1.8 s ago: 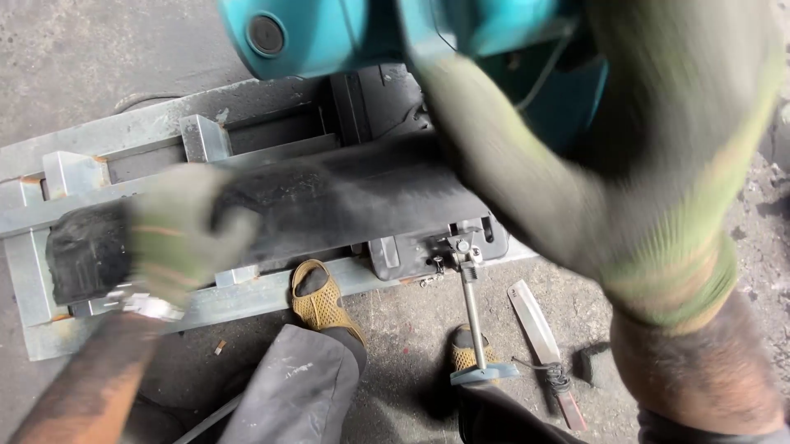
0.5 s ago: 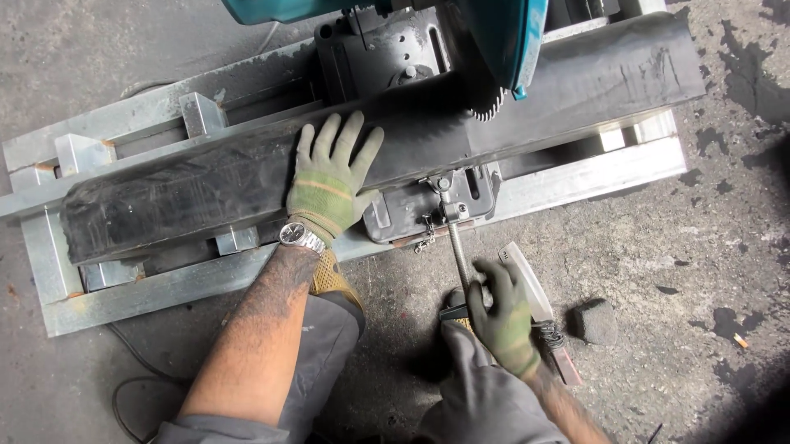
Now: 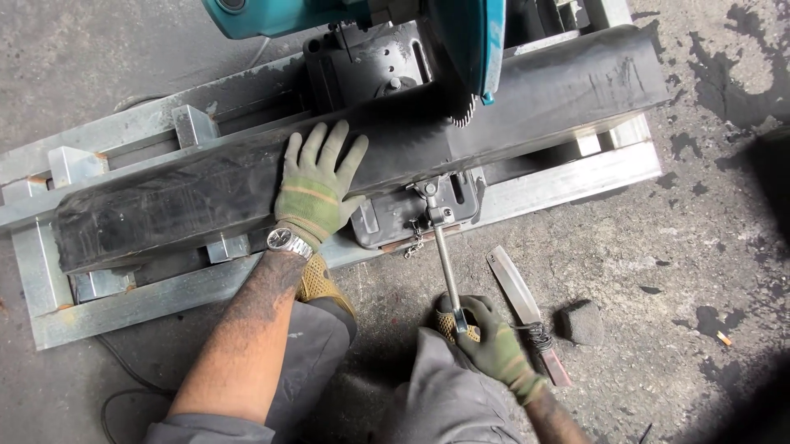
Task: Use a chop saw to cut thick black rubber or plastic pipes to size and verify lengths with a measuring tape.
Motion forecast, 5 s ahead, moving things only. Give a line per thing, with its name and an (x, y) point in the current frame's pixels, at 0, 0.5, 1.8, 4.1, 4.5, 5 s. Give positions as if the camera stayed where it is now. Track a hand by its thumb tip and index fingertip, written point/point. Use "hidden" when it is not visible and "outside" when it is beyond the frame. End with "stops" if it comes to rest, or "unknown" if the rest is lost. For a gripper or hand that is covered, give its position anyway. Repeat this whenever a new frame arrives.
long black rubber pipe: (370, 152) (378, 150) (400, 142) (360, 155) (361, 155) (353, 158)
teal chop saw head: (420, 25) (420, 25) (420, 25) outside (391, 30) (391, 30)
right hand: (461, 329)/(469, 296) (787, 73)/(739, 53) (657, 56)/(648, 63) outside (505, 220)/(497, 220) (457, 325)/(457, 325)

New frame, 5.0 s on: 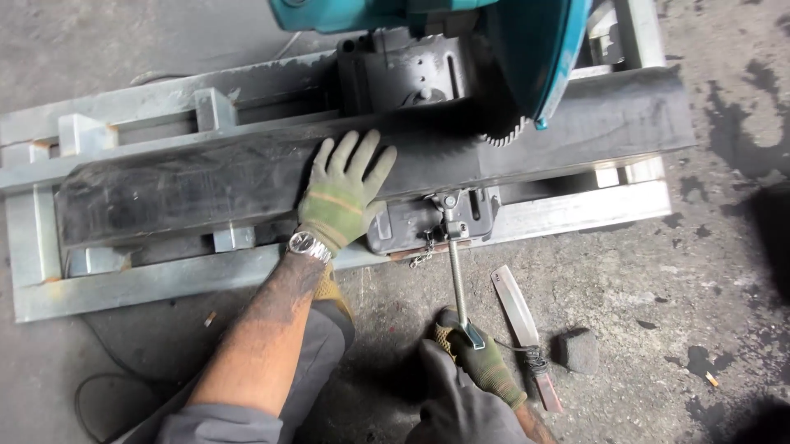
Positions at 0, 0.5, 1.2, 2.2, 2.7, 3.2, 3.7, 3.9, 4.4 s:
long black rubber pipe: (380, 160) (385, 162) (383, 160) (384, 156) (378, 161) (389, 153) (430, 158) (434, 157) (411, 159)
right hand: (456, 336)/(455, 337) (448, 395)/(427, 349) (445, 395)/(423, 344) (458, 377)/(480, 342) (464, 400)/(424, 345) (474, 334)/(470, 333) (691, 174)/(693, 169) (675, 103)/(676, 105) (683, 106)/(672, 107)

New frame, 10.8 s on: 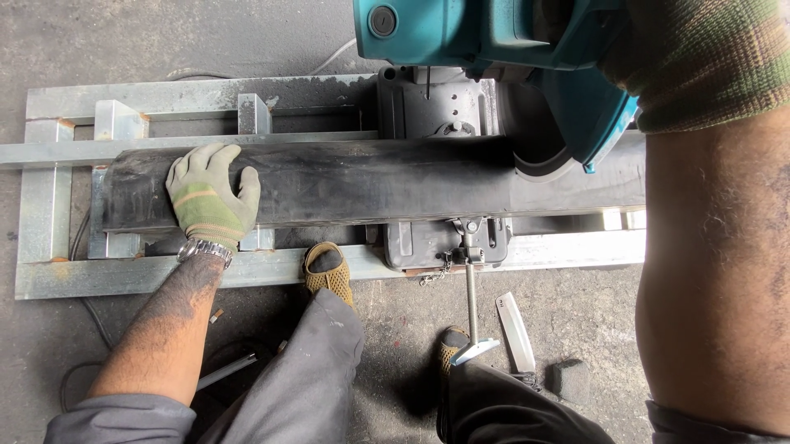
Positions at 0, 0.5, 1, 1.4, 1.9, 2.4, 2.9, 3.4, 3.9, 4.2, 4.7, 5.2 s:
teal chop saw head: hidden hidden (526, 61) (522, 69) (523, 76) (522, 81) (517, 90) (517, 95) (515, 100) (513, 106) (509, 117) (506, 127)

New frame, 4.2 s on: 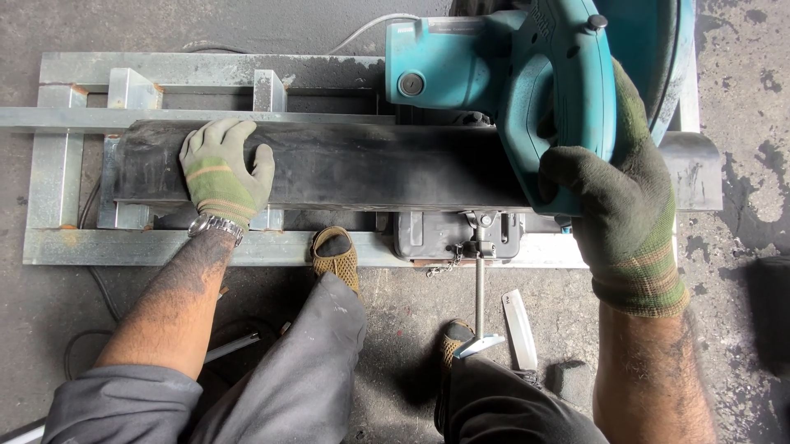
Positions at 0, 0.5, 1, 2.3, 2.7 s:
teal chop saw head: (548, 94) (542, 106) (537, 117) hidden (604, 32)
right hand: (542, 162)/(537, 150) (550, 196)/(586, 91) (535, 223)/(573, 119) unknown

